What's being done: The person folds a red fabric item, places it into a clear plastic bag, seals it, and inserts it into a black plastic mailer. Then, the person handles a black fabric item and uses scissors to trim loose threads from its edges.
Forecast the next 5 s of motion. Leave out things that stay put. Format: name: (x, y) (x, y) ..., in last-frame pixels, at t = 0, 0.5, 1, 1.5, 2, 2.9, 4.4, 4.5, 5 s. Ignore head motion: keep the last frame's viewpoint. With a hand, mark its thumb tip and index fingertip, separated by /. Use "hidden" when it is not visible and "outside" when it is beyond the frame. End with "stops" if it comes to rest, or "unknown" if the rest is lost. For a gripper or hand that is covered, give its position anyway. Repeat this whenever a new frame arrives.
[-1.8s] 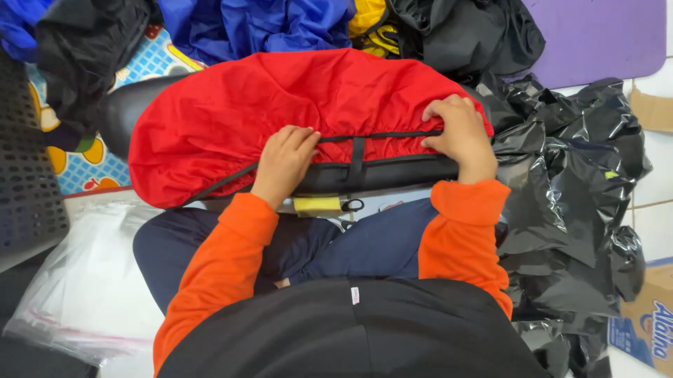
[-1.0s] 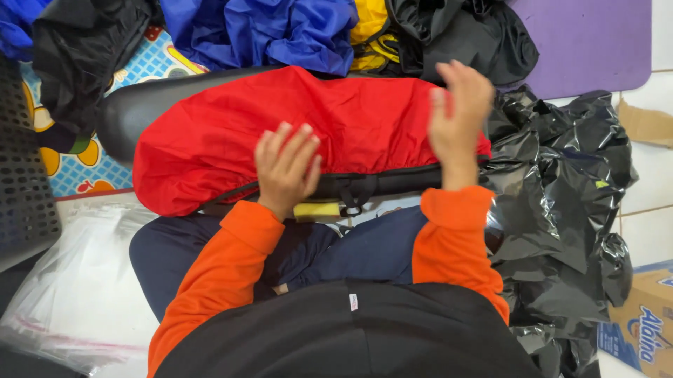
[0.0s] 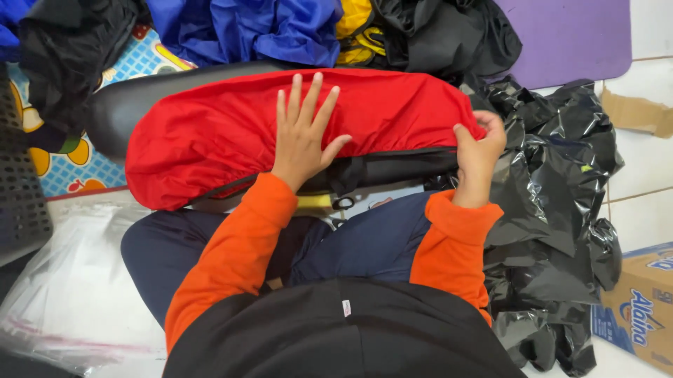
red fabric cover: (300, 128) (303, 125) (326, 127) (312, 128) (324, 130) (317, 117) (339, 120) (341, 117) (344, 121)
left hand: (353, 135)/(338, 89) (400, 142)/(400, 90) (424, 159)/(439, 103) (327, 147)/(326, 126) (380, 146)/(380, 133) (229, 115)/(173, 78) (368, 169)/(368, 147) stops
right hand: (455, 125)/(470, 112) (454, 126)/(462, 135) (462, 123)/(491, 124) (342, 149)/(352, 145) (417, 119)/(445, 101) (377, 120)/(390, 113) (360, 100)/(367, 81) (327, 96)/(336, 71) (269, 58)/outside

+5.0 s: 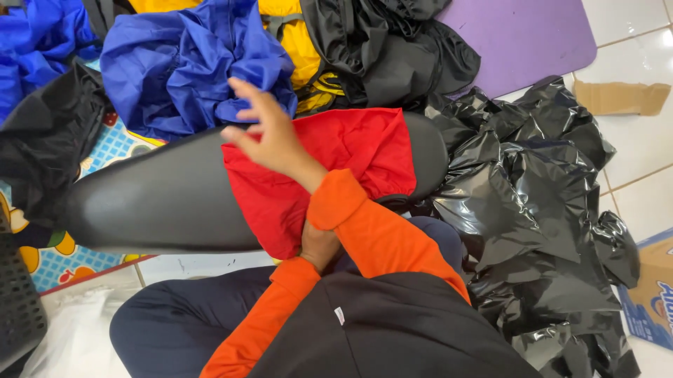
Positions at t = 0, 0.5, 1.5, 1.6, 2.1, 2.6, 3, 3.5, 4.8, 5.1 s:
red fabric cover: (313, 168) (305, 164) (300, 171) (299, 169) (284, 165) (281, 166) (282, 166) (284, 170) (329, 163) (346, 165)
left hand: (342, 206)/(340, 190) (347, 206)/(341, 184) (355, 215)/(357, 181) (353, 215)/(355, 181) (349, 221)/(349, 196) (324, 215)/(325, 192) (303, 226)/(305, 212) (269, 219)/(230, 187) (346, 207)/(320, 173) (353, 211)/(336, 175)
right hand: (225, 133)/(233, 79) (374, 166)/(403, 134) (364, 180)/(400, 129) (360, 175)/(392, 127) (316, 195)/(320, 140) (322, 191)/(312, 168) (302, 205)/(299, 156) (303, 214)/(295, 155) (331, 144)/(349, 122) (397, 107)/(391, 107)

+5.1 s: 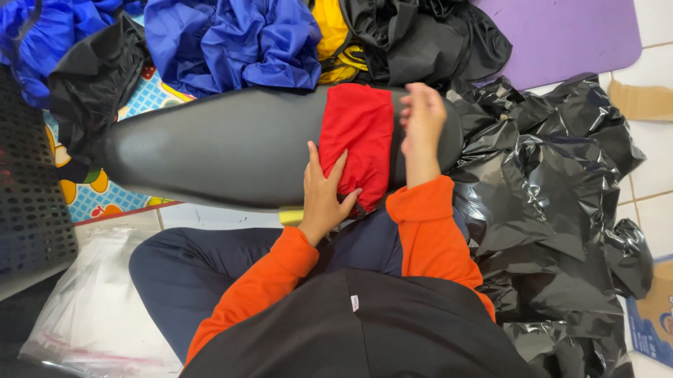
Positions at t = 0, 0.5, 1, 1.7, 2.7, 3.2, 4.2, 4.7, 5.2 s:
red fabric cover: (357, 142) (345, 146) (325, 171) (299, 156) (293, 145) (290, 152) (305, 151) (307, 151) (312, 151)
left hand: (360, 190)/(346, 150) (356, 183)/(302, 139) (308, 165)/(311, 162) (271, 164)/(275, 182) (316, 173)/(298, 135) (296, 160)/(275, 133) (134, 282)/(120, 280) (146, 291)/(138, 291) (72, 238)/(43, 235)
right hand: (417, 87)/(411, 87) (349, 141)/(359, 114) (344, 175)/(338, 169) (328, 153)/(327, 162) (283, 157)/(273, 131) (285, 151)/(299, 120) (307, 148)/(318, 132) stops

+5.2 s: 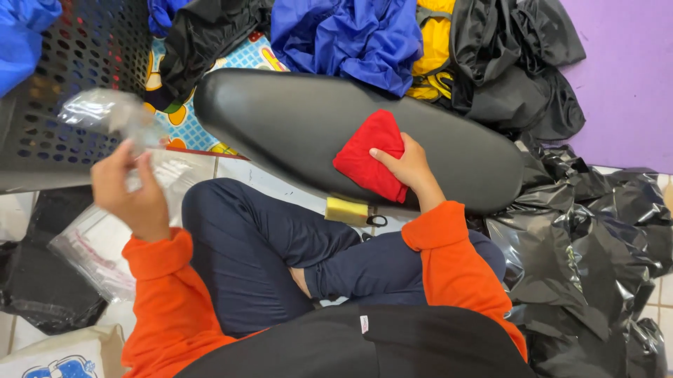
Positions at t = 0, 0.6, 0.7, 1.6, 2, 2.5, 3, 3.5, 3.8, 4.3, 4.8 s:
red fabric cover: (374, 155) (429, 132) (433, 126) (395, 146) (352, 151) (384, 139) (408, 117) (443, 117) (454, 118) (407, 144) (374, 165)
clear plastic bag: (107, 116) (300, 129) (303, 150) (293, 144) (293, 144) (320, 150) (289, 99) (309, 105) (310, 106) (299, 98) (290, 88)
clear plastic bag: hidden hidden hidden (162, 77) (89, 170) hidden hidden hidden hidden hidden hidden
left hand: (148, 153)/(130, 142) (314, 124)/(300, 90) (325, 137)/(313, 106) (133, 95)/(112, 84) (108, 179)/(56, 154) (334, 136)/(337, 126) (287, 119)/(243, 117) (365, 172)/(366, 152) (359, 161)/(363, 148) (343, 126)/(347, 120) (347, 128)/(351, 120)
right hand: (376, 153)/(391, 138) (426, 123)/(445, 126) (431, 118)/(449, 121) (404, 150)/(413, 131) (352, 154)/(365, 130) (379, 144)/(401, 127) (422, 119)/(431, 108) (455, 123)/(463, 112) (467, 125)/(473, 114) (419, 141)/(427, 123) (378, 160)/(376, 137)

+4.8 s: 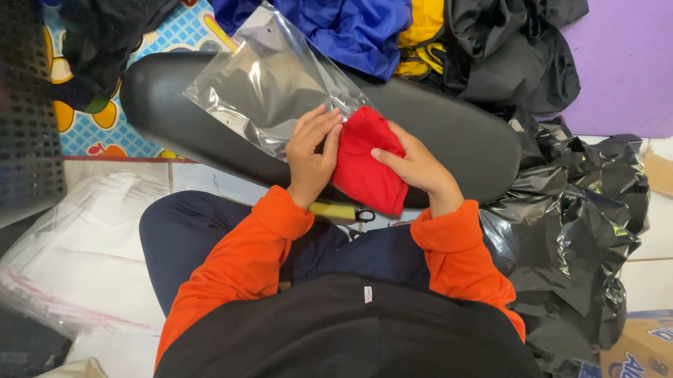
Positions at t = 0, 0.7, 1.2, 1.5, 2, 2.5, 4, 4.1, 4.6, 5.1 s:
red fabric cover: (368, 160) (360, 162) (350, 136) (363, 124) (355, 127) (351, 125) (353, 115) (345, 110) (339, 105) (353, 105)
clear plastic bag: (276, 89) (275, 95) (272, 83) (292, 66) (287, 68) (294, 99) (364, 143) (356, 137) (350, 139) (367, 138)
left hand: (340, 124)/(344, 116) (344, 132)/(345, 116) (352, 135)/(354, 118) (325, 145)/(284, 133) (324, 151)/(319, 140) (363, 180)/(338, 177) (423, 244)/(427, 197) (416, 258)/(420, 185) (349, 156)/(358, 123) (337, 156)/(360, 139)
right hand: (373, 154)/(369, 127) (365, 144)/(357, 125) (360, 154)/(376, 114) (368, 144)/(391, 112) (359, 147)/(369, 131) (367, 138)/(363, 132) (415, 210)/(391, 145) (377, 180)/(379, 150) (356, 152)/(355, 133) (445, 222)/(443, 203)

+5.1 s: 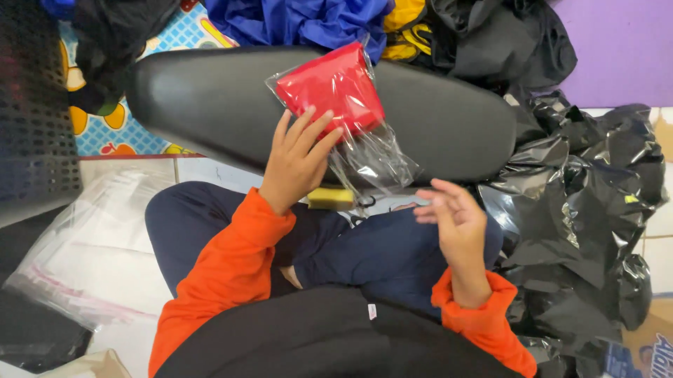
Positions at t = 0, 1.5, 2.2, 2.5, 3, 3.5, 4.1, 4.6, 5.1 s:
red fabric cover: (331, 92) (327, 101) (325, 101) (323, 100) (323, 105) (324, 129) (325, 132) stops
clear plastic bag: (342, 121) (331, 130) (328, 124) (330, 123) (326, 124) (327, 128) (328, 130) (325, 134) (326, 136)
left hand: (323, 145)/(342, 126) (295, 165)/(294, 167) (289, 162)/(289, 161) (285, 149)/(293, 143) (271, 152)/(281, 149) (274, 145)/(285, 155) (275, 136)/(284, 144) (277, 139)/(286, 149) (280, 141)/(286, 153)
right hand: (439, 199)/(436, 181) (377, 155)/(376, 153) (386, 148)/(380, 148) (388, 134)/(380, 135) (375, 158)/(382, 158) (391, 134)/(388, 143) (390, 123)/(378, 137) (385, 121)/(393, 111) (307, 157)/(300, 126)

